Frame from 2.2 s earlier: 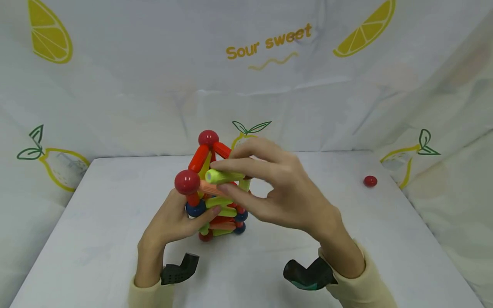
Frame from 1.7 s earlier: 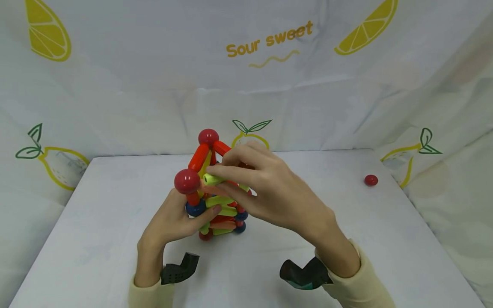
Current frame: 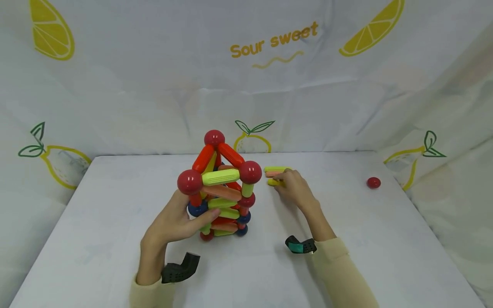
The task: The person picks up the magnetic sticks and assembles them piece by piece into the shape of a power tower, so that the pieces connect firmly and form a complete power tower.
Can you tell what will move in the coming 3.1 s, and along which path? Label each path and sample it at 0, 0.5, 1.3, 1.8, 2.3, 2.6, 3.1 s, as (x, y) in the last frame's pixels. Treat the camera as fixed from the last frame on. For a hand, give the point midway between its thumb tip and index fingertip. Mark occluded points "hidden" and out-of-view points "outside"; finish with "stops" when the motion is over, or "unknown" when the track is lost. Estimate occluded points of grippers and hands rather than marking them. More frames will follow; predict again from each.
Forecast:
magnetic stick tower: (221, 192) (222, 192) (222, 192) (222, 191) (222, 192) (222, 193) (229, 199)
short lime green magnetic stick: (220, 177) (220, 177) (220, 177) (220, 177) (220, 177) (221, 177) (230, 185)
long yellow magnetic stick: (276, 182) (281, 170) (249, 132) (235, 136) (236, 139) (236, 140) (249, 150)
left hand: (224, 197) (228, 198) (227, 198) (226, 196) (227, 196) (226, 196) (232, 205)
right hand: (280, 183) (281, 170) (251, 130) (238, 135) (274, 143) (276, 171) (276, 179)

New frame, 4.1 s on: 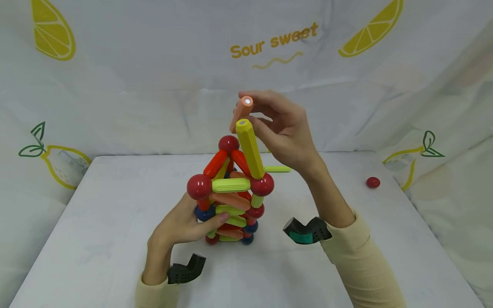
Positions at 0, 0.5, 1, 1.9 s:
long peach magnetic stick: (241, 115) (235, 124) (231, 131) (232, 131)
left hand: (235, 202) (236, 202) (235, 204) (242, 211)
right hand: (248, 111) (243, 119) (235, 137) (276, 173)

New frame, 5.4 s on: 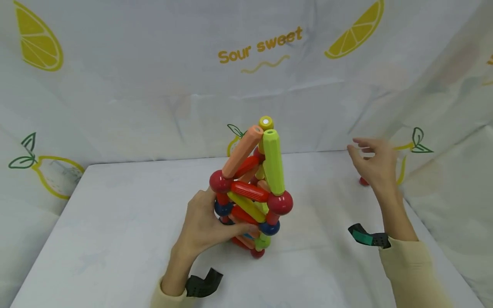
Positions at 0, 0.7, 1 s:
magnetic stick tower: (250, 204) (259, 199) (262, 198)
long yellow magnetic stick: (264, 128) (269, 121) (270, 120)
long peach magnetic stick: (243, 152) (252, 152) (253, 152)
long lime green magnetic stick: (273, 163) (283, 153) (285, 152)
red magnetic ball: (364, 181) (361, 183) (346, 157)
left hand: (253, 204) (263, 203) (266, 202)
right hand: (359, 144) (363, 181) (351, 160)

